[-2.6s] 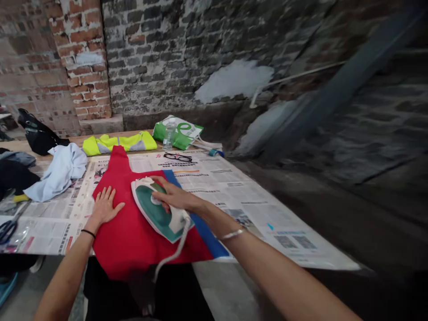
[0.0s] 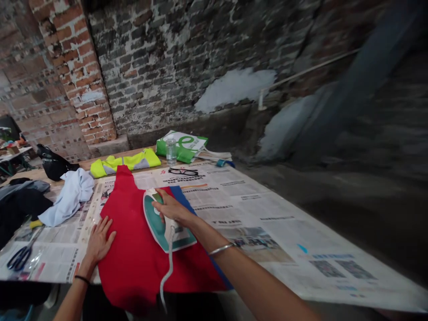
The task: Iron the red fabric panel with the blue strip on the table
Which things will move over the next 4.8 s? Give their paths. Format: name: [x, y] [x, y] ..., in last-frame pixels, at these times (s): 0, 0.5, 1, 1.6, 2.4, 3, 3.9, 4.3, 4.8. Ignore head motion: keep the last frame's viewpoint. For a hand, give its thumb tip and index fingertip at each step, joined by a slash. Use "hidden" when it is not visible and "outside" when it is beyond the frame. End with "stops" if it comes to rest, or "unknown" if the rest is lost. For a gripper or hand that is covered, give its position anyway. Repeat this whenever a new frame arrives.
white and teal steam iron: [166, 221] [173, 237] [171, 254] [146, 252] [141, 265] [137, 236] [166, 210] [132, 200] [158, 191]
left hand: [113, 231]/[112, 219] [114, 231]/[114, 219] [113, 230]/[115, 221] [108, 228]/[112, 222] [105, 227]/[109, 221] [109, 268]/[109, 267] [122, 222]/[121, 217] [125, 224]/[115, 213] [126, 224]/[115, 211]
right hand: [154, 201]/[156, 189] [160, 216]/[161, 203] [160, 243]/[154, 218] [147, 251]/[129, 233] [137, 258]/[133, 245] [125, 222]/[133, 214] [156, 201]/[159, 195] [126, 196]/[126, 190] [153, 187]/[154, 183]

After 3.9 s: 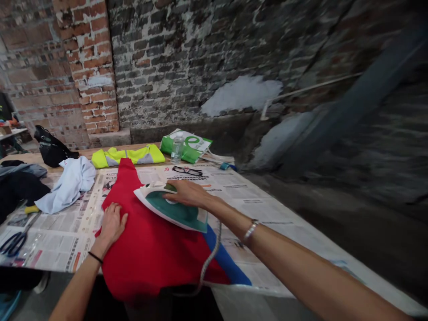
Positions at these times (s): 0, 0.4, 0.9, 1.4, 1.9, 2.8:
white and teal steam iron: [174, 207] [136, 194] [163, 187] [185, 238] [171, 211] [165, 217]
left hand: [124, 216]/[123, 210] [126, 218]/[116, 206] [127, 218]/[116, 204] stops
right hand: [164, 197]/[166, 191] [130, 190]/[130, 183] [159, 182]/[160, 179] [169, 216]/[180, 229] [160, 186]/[164, 202] [154, 191]/[157, 206]

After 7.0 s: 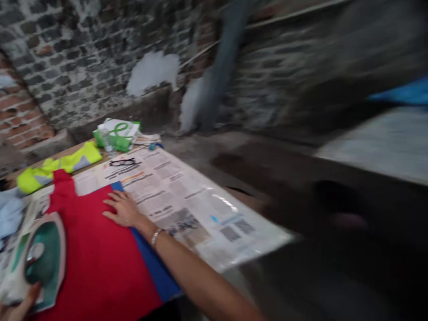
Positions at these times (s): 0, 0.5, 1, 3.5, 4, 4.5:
white and teal steam iron: hidden [45, 304] outside [103, 249] outside [43, 260]

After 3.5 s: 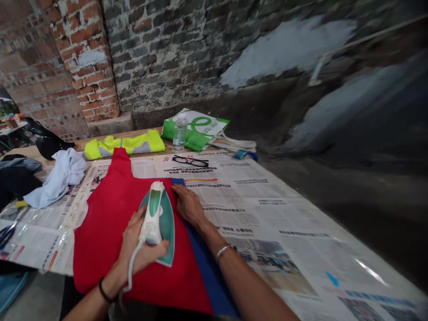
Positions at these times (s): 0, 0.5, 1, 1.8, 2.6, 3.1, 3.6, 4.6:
white and teal steam iron: [156, 223] [97, 254] [100, 206] [134, 235] [111, 226] [99, 221] [112, 206] [118, 231]
left hand: [162, 244]/[158, 215] [97, 273]/[92, 251] [102, 214]/[97, 201] [124, 254]/[130, 235] unknown

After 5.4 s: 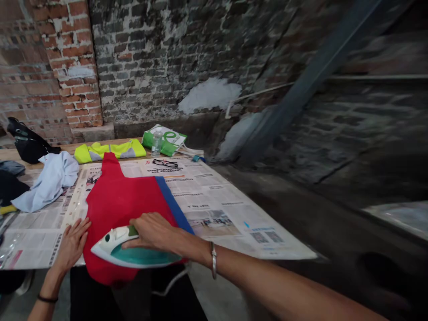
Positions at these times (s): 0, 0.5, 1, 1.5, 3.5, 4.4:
white and teal steam iron: [135, 248] [154, 213] [153, 208] [152, 206] [154, 196] [133, 223]
left hand: [85, 232]/[92, 223] [86, 232]/[93, 223] [104, 220]/[107, 211] [107, 210]/[105, 203] [100, 203]/[91, 193] [91, 221]/[91, 210]
right hand: [122, 245]/[135, 234] [141, 197]/[152, 194] [143, 189]/[150, 193] [141, 190]/[148, 199] [144, 180]/[150, 183] [119, 206]/[123, 204]

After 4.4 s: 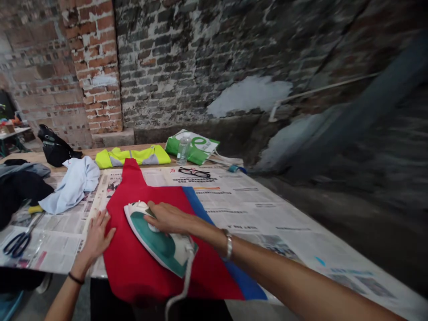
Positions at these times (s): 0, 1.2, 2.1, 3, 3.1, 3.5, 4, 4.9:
white and teal steam iron: [160, 237] [142, 281] [194, 217] [184, 220] [182, 220] [180, 229] [196, 254] [183, 249]
left hand: [111, 227]/[111, 215] [101, 233]/[106, 222] [104, 234]/[108, 223] [104, 236]/[108, 224] [105, 237]/[108, 225] [105, 239]/[108, 227] [104, 235]/[107, 224] [109, 236]/[107, 222]
right hand: [144, 216]/[148, 213] [138, 279]/[123, 256] [183, 192]/[187, 193] unknown

